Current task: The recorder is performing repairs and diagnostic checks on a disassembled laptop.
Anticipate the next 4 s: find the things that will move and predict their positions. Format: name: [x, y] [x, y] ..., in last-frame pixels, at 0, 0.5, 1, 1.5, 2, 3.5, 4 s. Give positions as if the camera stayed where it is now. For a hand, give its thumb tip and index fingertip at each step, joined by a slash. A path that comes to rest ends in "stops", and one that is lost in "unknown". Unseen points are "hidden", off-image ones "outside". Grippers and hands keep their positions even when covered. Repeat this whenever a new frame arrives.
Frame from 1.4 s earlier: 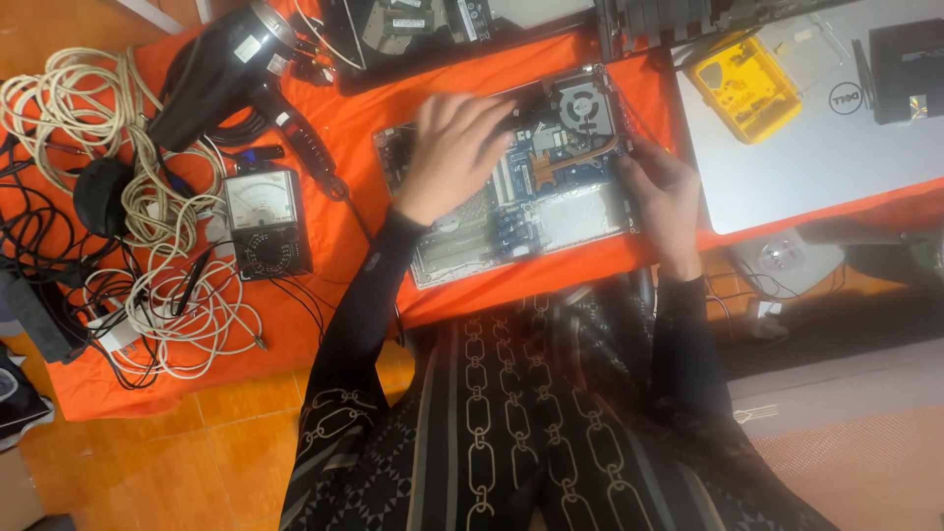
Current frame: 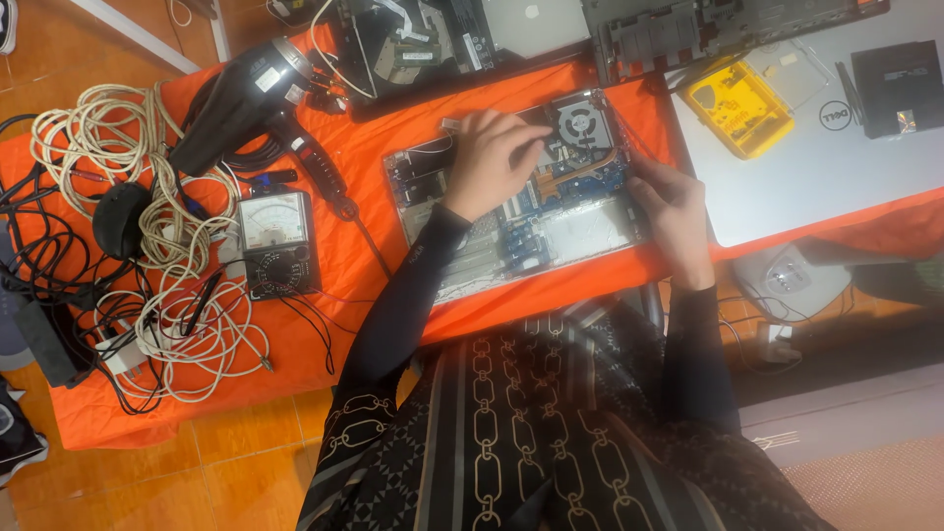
blue laptop motherboard with cooling fan: [547, 181] [547, 181] [531, 189] [527, 192] [525, 183] [547, 134] [534, 134]
left hand: [538, 144]/[544, 133] [520, 155]/[523, 123] [451, 208]/[447, 163] [454, 199]/[445, 177] [448, 192]/[444, 180] [485, 170]/[480, 148] [478, 162]/[479, 141]
right hand: [635, 184]/[634, 156] [639, 183]/[634, 151] [635, 183]/[628, 152] [638, 177]/[626, 150] [648, 179]/[627, 138] [608, 98]/[605, 93] [613, 129]/[642, 92]

